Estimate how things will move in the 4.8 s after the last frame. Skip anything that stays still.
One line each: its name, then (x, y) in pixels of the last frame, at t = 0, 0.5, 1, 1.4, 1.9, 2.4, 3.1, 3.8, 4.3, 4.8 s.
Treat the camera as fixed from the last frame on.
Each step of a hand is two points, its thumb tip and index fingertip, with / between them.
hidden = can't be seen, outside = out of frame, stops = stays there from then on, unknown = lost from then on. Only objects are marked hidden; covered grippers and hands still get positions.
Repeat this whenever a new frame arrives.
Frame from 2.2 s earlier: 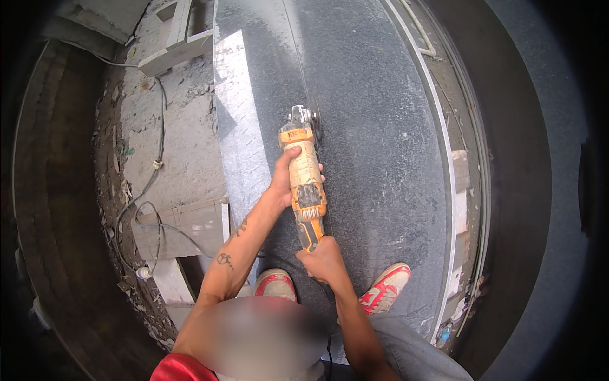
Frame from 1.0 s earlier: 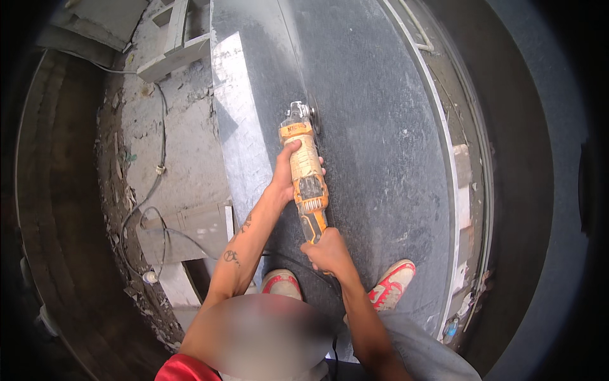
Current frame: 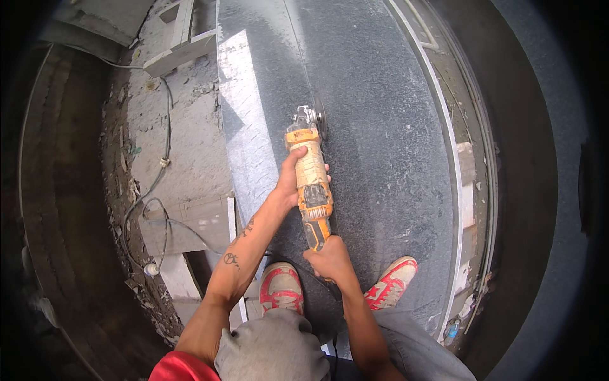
orange angle grinder: (311, 177) (308, 165) (311, 175) (310, 167) (311, 159) (310, 175) (312, 184) (311, 179) (311, 178) (313, 185)
left hand: (302, 146)/(320, 155) (299, 134)/(317, 143) (303, 144)/(319, 151) (301, 137)/(318, 146) (301, 130)/(318, 138) (301, 146)/(320, 154) (304, 155)/(322, 162) (303, 150)/(321, 158) (303, 149)/(321, 157) (304, 156)/(322, 163)
right hand: (309, 252)/(315, 260) (309, 240)/(313, 247) (309, 250)/(315, 257) (309, 242)/(315, 249) (308, 235)/(315, 242) (310, 252)/(314, 257) (311, 260)/(317, 266) (310, 257)/(314, 262) (311, 257)/(314, 262) (312, 262)/(314, 267)

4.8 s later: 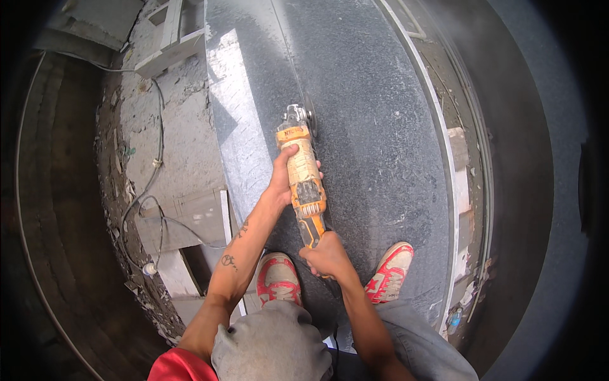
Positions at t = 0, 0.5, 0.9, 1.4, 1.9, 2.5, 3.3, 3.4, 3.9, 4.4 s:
orange angle grinder: (304, 173) (301, 167) (305, 173) (302, 163) (305, 177) (308, 187) (306, 179) (303, 170) (305, 182) (307, 186)
left hand: (294, 145)/(312, 152) (292, 139)/(310, 147) (296, 144)/(312, 151) (293, 134)/(311, 142) (296, 148)/(313, 156) (298, 157)/(316, 165) (297, 150)/(313, 155) (295, 140)/(312, 148) (296, 153)/(314, 161) (297, 157)/(315, 165)
right hand: (307, 251)/(309, 256) (305, 246)/(309, 251) (308, 252)/(312, 256) (306, 240)/(310, 246) (308, 256)/(312, 260) (310, 264)/(316, 270) (308, 257)/(313, 262) (306, 248)/(311, 253) (309, 260)/(313, 265) (310, 263)/(314, 269)

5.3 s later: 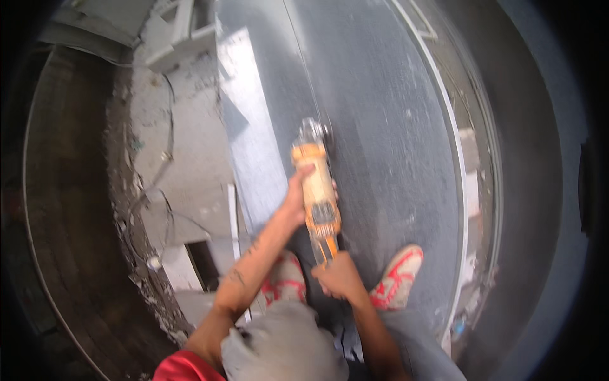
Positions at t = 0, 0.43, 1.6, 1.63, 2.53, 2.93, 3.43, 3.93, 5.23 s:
orange angle grinder: (318, 193) (320, 162) (321, 187) (320, 187) (322, 184) (322, 174) (320, 171) (322, 190) (322, 188)
left hand: (312, 162)/(331, 173) (312, 137)/(328, 145) (312, 156)/(329, 165) (312, 156)/(330, 166) (314, 152)/(331, 161) (314, 144)/(330, 152) (312, 138)/(329, 148) (314, 159)/(332, 167) (313, 157)/(330, 164)
right hand: (318, 269)/(324, 280) (316, 240)/(322, 246) (317, 263)/(323, 271) (318, 264)/(324, 271) (322, 262)/(326, 270) (321, 254)/(326, 261) (318, 248)/(325, 256) (321, 268)/(328, 277) (320, 265)/(327, 273)

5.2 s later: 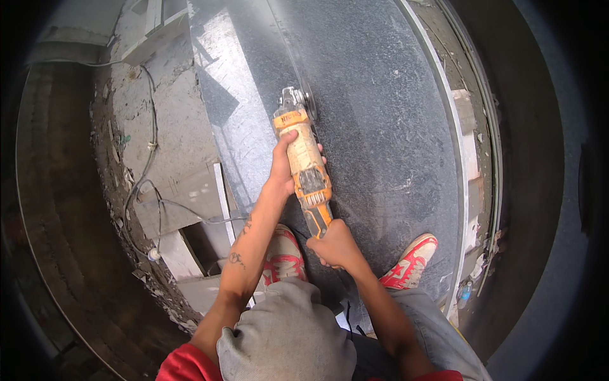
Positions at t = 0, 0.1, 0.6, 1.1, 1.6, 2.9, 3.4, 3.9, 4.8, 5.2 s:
orange angle grinder: (305, 161) (304, 150) (308, 168) (310, 173) (303, 155) (310, 177) (311, 178) (311, 178) (313, 180) (315, 188)
left hand: (293, 130)/(312, 136) (291, 120)/(310, 126) (296, 137)/(315, 142) (298, 142)/(317, 148) (292, 124)/(311, 130) (298, 144)/(318, 149) (299, 146)/(317, 150) (298, 145)/(317, 151) (301, 149)/(320, 154) (302, 155)/(321, 160)
right hand: (313, 241)/(321, 249) (311, 231)/(318, 239) (314, 247)/(322, 253) (317, 252)/(324, 259) (311, 236)/(317, 243) (316, 254)/(324, 263) (319, 256)/(325, 263) (317, 255)/(325, 262) (319, 257)/(327, 266) (321, 263)/(329, 271)

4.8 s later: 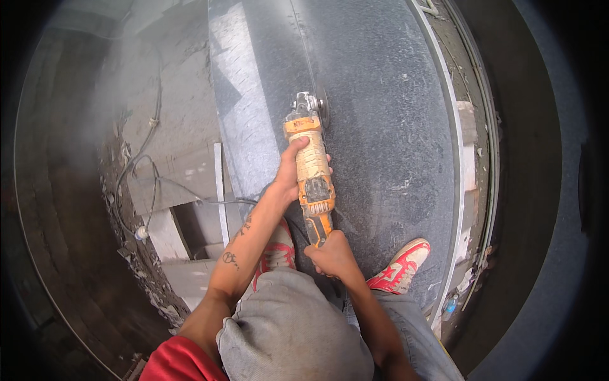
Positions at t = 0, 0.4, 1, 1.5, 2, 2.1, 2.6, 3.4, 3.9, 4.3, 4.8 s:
orange angle grinder: (313, 170) (314, 178) (311, 156) (310, 153) (313, 176) (313, 177) (315, 184) (311, 168) (314, 182) stops
left hand: (305, 137)/(322, 146) (305, 144)/(323, 152) (303, 123)/(319, 132) (303, 121)/(319, 130) (304, 144)/(322, 152) (304, 145)/(322, 153) (306, 152)/(323, 159) (303, 136)/(320, 144) (305, 148)/(323, 156) stops
right hand: (312, 249)/(318, 259) (312, 256)/(320, 265) (310, 235)/(316, 243) (309, 233)/(314, 241) (311, 254)/(318, 264) (311, 255)/(318, 264) (315, 259)/(321, 266) (311, 247)/(318, 256) (313, 258)/(319, 266) (312, 263)/(323, 263) (314, 258)/(321, 264)

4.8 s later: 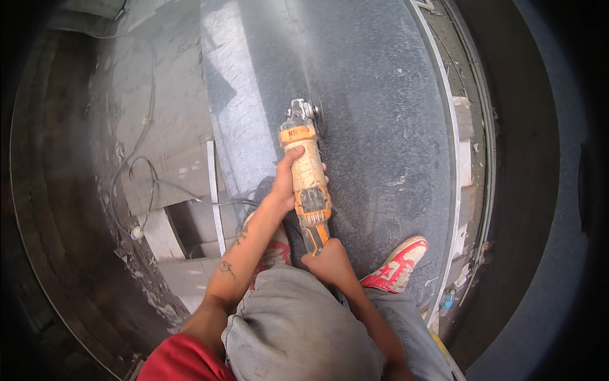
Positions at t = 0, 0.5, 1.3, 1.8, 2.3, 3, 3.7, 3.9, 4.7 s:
orange angle grinder: (308, 180) (309, 182) (307, 187) (312, 195) (303, 171) (308, 192) (313, 201) (313, 195) (307, 172)
left hand: (299, 147)/(317, 153) (300, 147)/(318, 155) (299, 153)/(317, 162) (302, 161)/(320, 170) (296, 138)/(314, 145) (298, 158)/(317, 165) (303, 167)/(321, 174) (304, 162)/(322, 168) (298, 140)/(316, 149)
right hand: (309, 256)/(316, 261) (310, 255)/(318, 261) (306, 262)/(316, 264) (306, 269)/(318, 268) (302, 251)/(312, 256) (304, 266)/(316, 266) (309, 273)/(320, 272) (310, 268)/(321, 269) (305, 254)/(313, 259)

